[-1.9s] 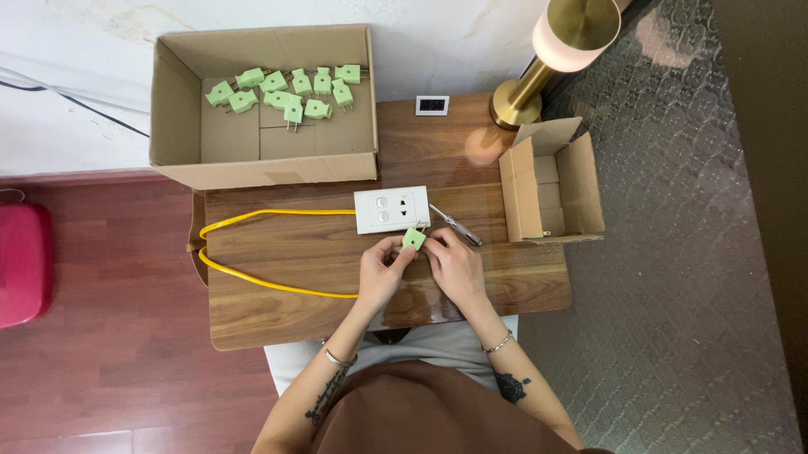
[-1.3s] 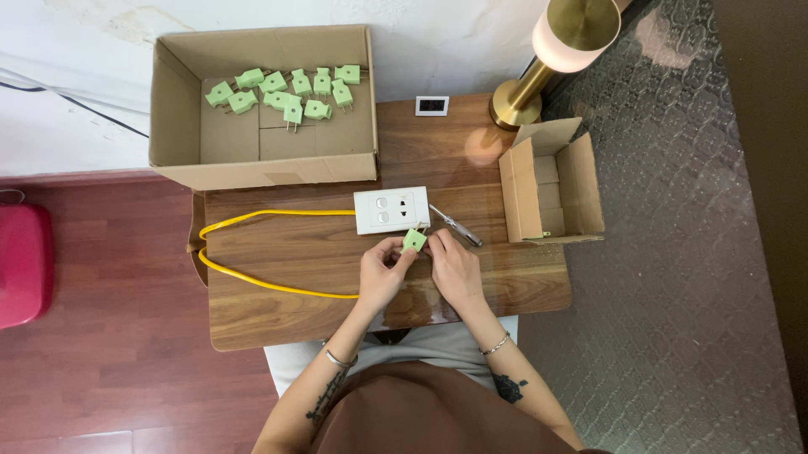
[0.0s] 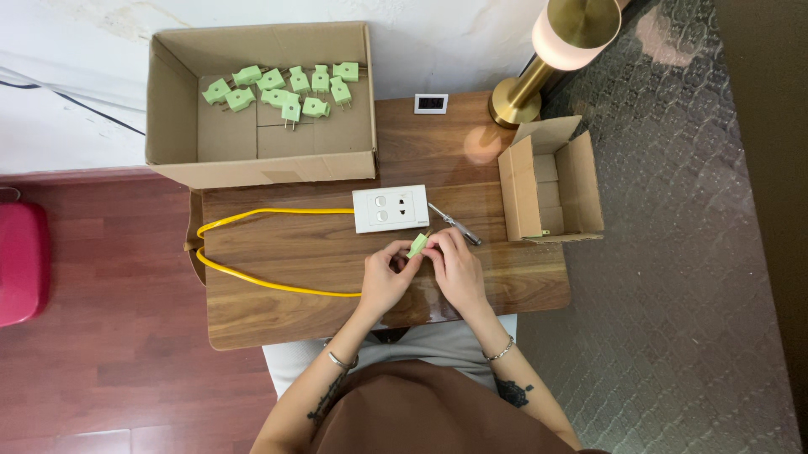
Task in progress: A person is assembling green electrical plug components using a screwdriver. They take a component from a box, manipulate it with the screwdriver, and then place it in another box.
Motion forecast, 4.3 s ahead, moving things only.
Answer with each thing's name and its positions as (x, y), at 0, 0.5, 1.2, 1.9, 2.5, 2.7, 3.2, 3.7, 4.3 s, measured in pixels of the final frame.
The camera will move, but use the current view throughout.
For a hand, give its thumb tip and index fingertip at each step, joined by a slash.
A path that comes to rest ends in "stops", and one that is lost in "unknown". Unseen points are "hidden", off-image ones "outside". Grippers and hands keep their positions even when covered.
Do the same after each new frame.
clear-handled screwdriver: (457, 226) (455, 225) (472, 238) (457, 267) stops
right hand: (423, 249)/(429, 248) (454, 234)/(460, 224) (476, 246)/(481, 240) (470, 274)/(462, 273) (460, 274)/(464, 272) (459, 274)/(462, 272) (453, 274)/(465, 271) (447, 268)/(460, 262) (448, 269)/(456, 266)

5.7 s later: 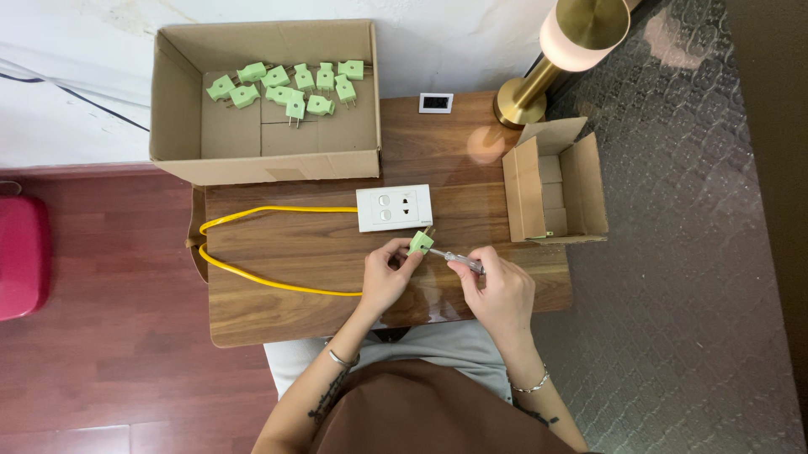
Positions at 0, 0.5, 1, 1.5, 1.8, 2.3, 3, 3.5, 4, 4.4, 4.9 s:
right hand: (452, 265)/(472, 265) (452, 264)/(460, 258) (455, 267)/(459, 255) (457, 262)/(467, 249) (454, 264)/(466, 260) stops

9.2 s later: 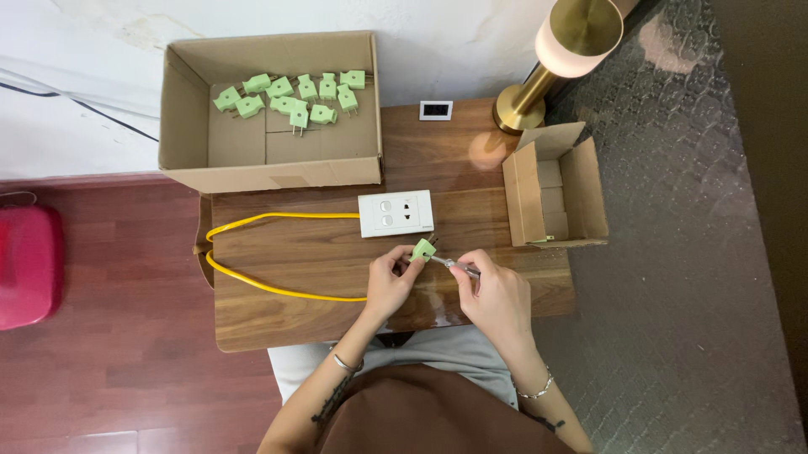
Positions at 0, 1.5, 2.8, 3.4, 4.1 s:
clear-handled screwdriver: (456, 265) (454, 269) (455, 266) (454, 266) (480, 237)
right hand: (452, 272)/(461, 269) (450, 275)/(459, 272) (447, 272)/(463, 262) (452, 270)/(461, 268) (478, 246)/(489, 243)

